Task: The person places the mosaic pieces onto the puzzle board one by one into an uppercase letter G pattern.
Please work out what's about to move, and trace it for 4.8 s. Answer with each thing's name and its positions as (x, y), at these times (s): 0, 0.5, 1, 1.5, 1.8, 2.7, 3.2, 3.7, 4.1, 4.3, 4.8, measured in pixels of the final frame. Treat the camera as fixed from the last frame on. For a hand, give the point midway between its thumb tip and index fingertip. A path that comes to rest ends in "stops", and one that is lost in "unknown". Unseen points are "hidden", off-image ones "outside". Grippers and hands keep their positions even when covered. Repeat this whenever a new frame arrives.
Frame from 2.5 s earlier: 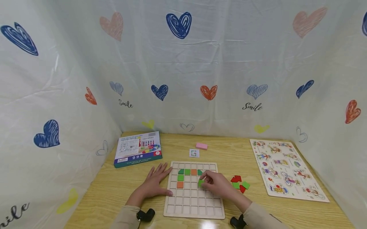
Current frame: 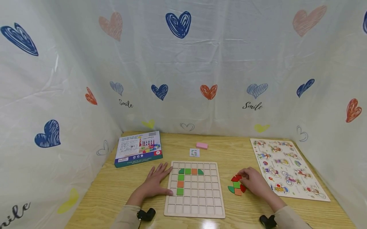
red quarter-circle tile: (239, 177) (236, 174) (209, 183) (184, 197) (180, 199) stops
right hand: (239, 180) (235, 177) (208, 185) (182, 197) (177, 199) (178, 203) (178, 203) (183, 201) (204, 190) (215, 185) (243, 183)

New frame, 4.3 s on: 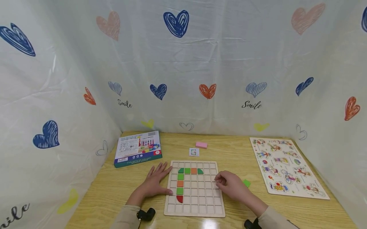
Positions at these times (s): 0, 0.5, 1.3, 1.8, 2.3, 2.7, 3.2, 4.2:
light green square tile: (247, 183) (246, 182) (245, 179) (226, 182) (201, 192) (190, 199) (186, 200) (187, 199)
right hand: (215, 185) (242, 182) (244, 181) (225, 183) (198, 193) (188, 199) (183, 203) (202, 194)

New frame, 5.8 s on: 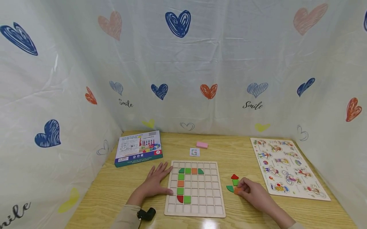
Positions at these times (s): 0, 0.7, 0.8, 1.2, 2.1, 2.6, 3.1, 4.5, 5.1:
orange square tile: (237, 191) (210, 191) (204, 193) (195, 200) stops
dark green quarter-circle tile: (230, 188) (230, 188) (230, 188) (230, 188) (230, 188) (230, 188) (229, 188) (211, 196) (202, 199)
right hand: (237, 193) (207, 193) (200, 195) (191, 201) (200, 196) (222, 190) (229, 192) (208, 197) (199, 202)

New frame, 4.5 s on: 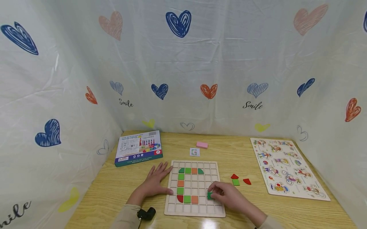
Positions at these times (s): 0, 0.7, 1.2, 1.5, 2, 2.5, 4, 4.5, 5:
dark green quarter-circle tile: (210, 196) (202, 199) stops
light green square tile: (236, 182) (236, 182) (236, 182) (236, 182) (236, 182) (236, 183) (208, 190) (202, 192) (202, 192)
right hand: (208, 197) (199, 202) (199, 202) (200, 202) (218, 191) (234, 187) (205, 190) (200, 192) (199, 194)

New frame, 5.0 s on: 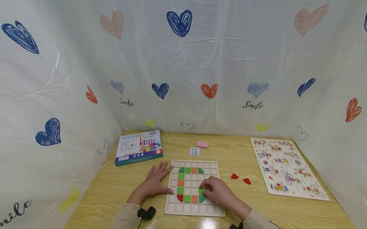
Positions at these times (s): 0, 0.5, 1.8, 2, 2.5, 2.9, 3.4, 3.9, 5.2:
red quarter-circle tile: (234, 176) (234, 176) (231, 179) (230, 178) (221, 177) (212, 179) (204, 182) (200, 184) (201, 185)
right hand: (199, 194) (204, 189) (231, 180) (230, 181) (220, 178) (211, 179) (201, 181) (198, 186) (232, 181)

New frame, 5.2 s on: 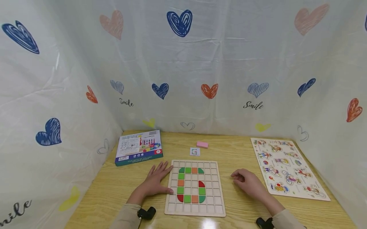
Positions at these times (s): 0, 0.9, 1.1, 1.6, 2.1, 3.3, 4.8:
red quarter-circle tile: hidden (247, 181) (247, 181) (245, 182) (238, 181) (201, 180) hidden
right hand: (232, 181) (246, 184) (245, 184) (245, 184) (237, 182) (199, 182) unknown

